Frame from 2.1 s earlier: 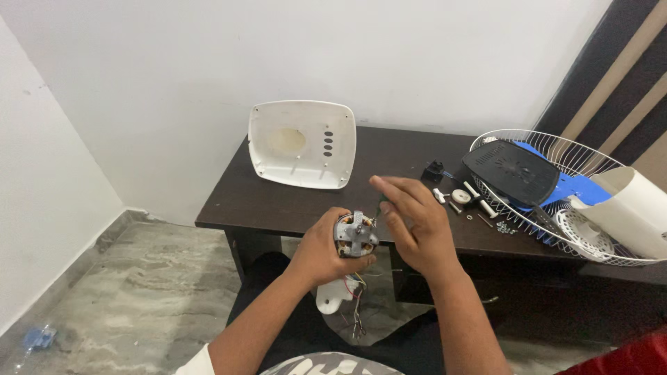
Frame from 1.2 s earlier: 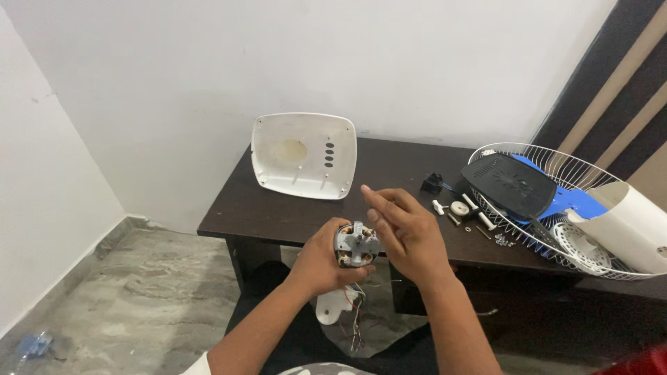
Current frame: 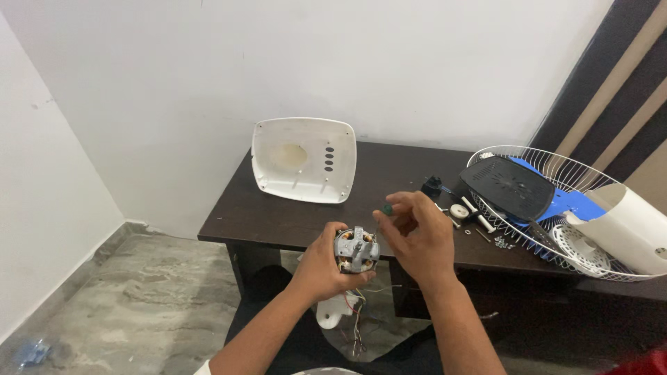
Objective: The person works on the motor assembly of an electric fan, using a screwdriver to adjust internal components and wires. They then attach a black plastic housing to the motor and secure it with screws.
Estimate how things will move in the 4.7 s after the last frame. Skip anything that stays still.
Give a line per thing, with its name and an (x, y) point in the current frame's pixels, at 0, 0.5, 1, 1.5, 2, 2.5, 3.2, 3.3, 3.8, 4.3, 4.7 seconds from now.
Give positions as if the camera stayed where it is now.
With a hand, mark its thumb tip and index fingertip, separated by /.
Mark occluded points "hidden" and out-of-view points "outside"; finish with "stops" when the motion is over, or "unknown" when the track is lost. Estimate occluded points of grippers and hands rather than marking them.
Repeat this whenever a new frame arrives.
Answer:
green-handled screwdriver: (387, 211) hidden hidden hidden hidden hidden (388, 213) (387, 229) (384, 213) (378, 219) hidden
right hand: (377, 214)/(390, 198) (374, 221)/(376, 198) (372, 218)/(374, 202) (374, 226)/(373, 210) (376, 228)/(374, 207) (375, 232)/(371, 204) (382, 220)/(382, 199) (372, 232)/(378, 214) (378, 219)/(379, 194) (379, 224)/(373, 202) (377, 220)/(380, 204)

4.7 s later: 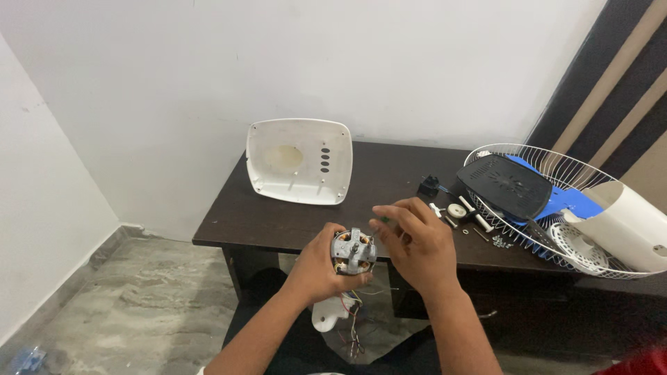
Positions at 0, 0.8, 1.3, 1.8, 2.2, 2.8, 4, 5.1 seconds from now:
grey fan motor with wires and white bracket: (353, 252) (354, 253) (355, 254) (353, 254) (354, 254) (354, 252) (348, 304) (359, 305)
green-handled screwdriver: hidden hidden hidden hidden (378, 214) (375, 221) (405, 227) (405, 227)
left hand: (368, 281)/(346, 238) (369, 279)/(346, 237) (368, 282)/(346, 240) (369, 281)/(347, 239) (368, 281)/(347, 238) (370, 280)/(347, 238) (358, 308)/(353, 289) (351, 312)/(339, 283)
right hand: (374, 225)/(377, 209) (372, 220)/(373, 205) (373, 224)/(373, 207) (367, 223)/(368, 207) (373, 220)/(367, 205) (375, 227)/(367, 216) (397, 222)/(396, 203) (380, 309)/(376, 303)

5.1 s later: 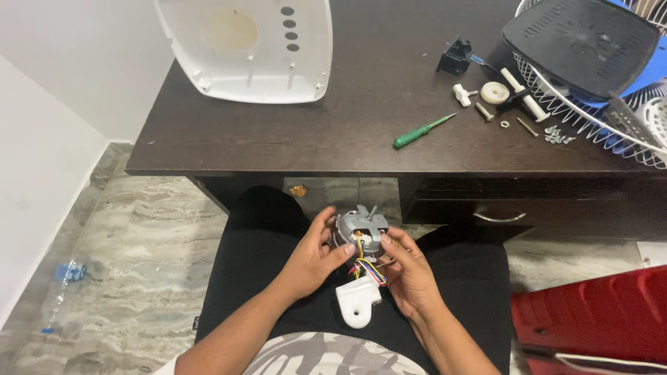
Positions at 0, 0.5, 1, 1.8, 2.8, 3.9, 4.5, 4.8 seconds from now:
grey fan motor with wires and white bracket: (361, 235) (362, 239) (365, 241) (336, 239) (354, 251) (346, 253) stops
long thin metal screw: (527, 127) (527, 127) (527, 127) (527, 127) (351, 268) (343, 267) (343, 266) hidden
left hand: (349, 247)/(336, 209) (371, 267)/(361, 224) (371, 261)/(371, 227) (364, 242)/(366, 217) (356, 287)/(361, 236) (353, 294)/(350, 233) (353, 288)/(350, 232) (346, 284)/(349, 231)
right hand: (387, 239)/(383, 229) (389, 249)/(386, 230) (381, 251)/(390, 220) (539, 136)/(552, 127) (354, 277)/(355, 259) (344, 283)/(338, 266) (337, 278)/(342, 265) (336, 279)/(339, 265)

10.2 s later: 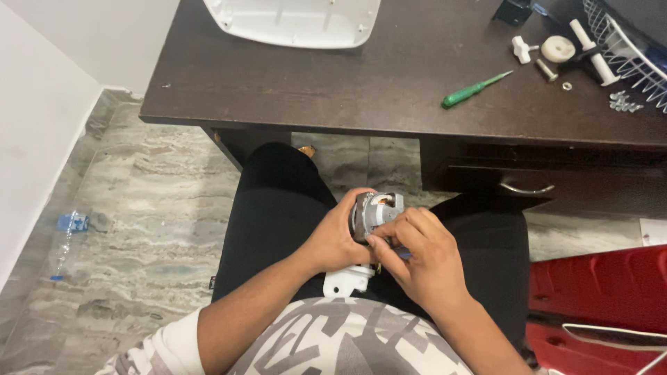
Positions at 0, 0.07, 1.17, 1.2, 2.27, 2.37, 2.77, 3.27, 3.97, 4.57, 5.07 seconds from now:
grey fan motor with wires and white bracket: (376, 217) (377, 217) (378, 220) (378, 220) (378, 220) (378, 220) (378, 221) (379, 221) (380, 222) (370, 75) (393, 5)
left hand: (381, 256)/(376, 198) (381, 259)/(376, 197) (383, 260)/(379, 200) (383, 260)/(379, 199) (382, 260)/(379, 199) (382, 261)/(379, 200) (382, 262)/(381, 200) (381, 258)/(382, 200) (387, 258)/(375, 196) (422, 118)/(348, 17) (395, 62)/outside
right hand: (369, 245)/(378, 236) (368, 243)/(379, 235) (372, 246)/(381, 235) (372, 247)/(381, 236) (375, 250)/(379, 238) (373, 248)/(380, 236) (373, 250)/(380, 238) (375, 252)/(379, 239) (376, 253)/(396, 222) (384, 185)/(497, 91) (421, 60)/outside

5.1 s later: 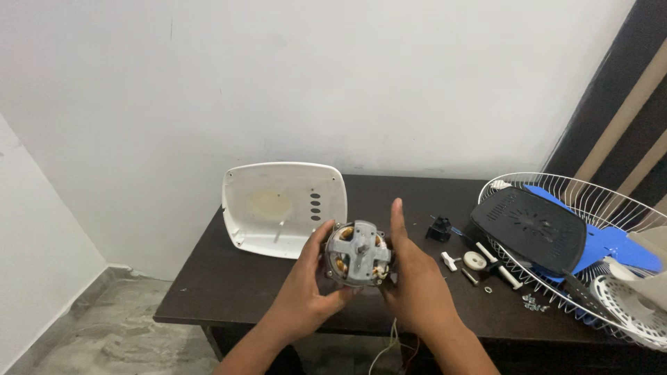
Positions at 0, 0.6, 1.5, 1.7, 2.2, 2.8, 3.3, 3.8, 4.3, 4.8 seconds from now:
grey fan motor with wires and white bracket: (357, 254) (355, 284) (348, 269) (356, 277) (353, 284) (382, 299) (388, 296) (390, 304) (381, 291) (378, 289)
green-handled screwdriver: (429, 284) (429, 284) (445, 279) (475, 256) (432, 271) (458, 311) (458, 341) (436, 338) (424, 335) (412, 332)
left hand: (359, 291)/(331, 222) (360, 312)/(352, 247) (378, 290)/(333, 235) (385, 301)/(344, 245) (381, 310)/(338, 255) (403, 335)/(369, 267) (405, 334)/(367, 252) (401, 330)/(392, 265) (397, 310)/(372, 250) (369, 317)/(381, 253)
right hand: (379, 282)/(405, 197) (380, 278)/(364, 211) (451, 291)/(456, 281) (468, 270)/(474, 265) (418, 297)/(453, 261) (449, 325)/(485, 322) (454, 346)/(479, 358) (434, 347)/(439, 336) (424, 347)/(424, 323) (414, 349)/(414, 321)

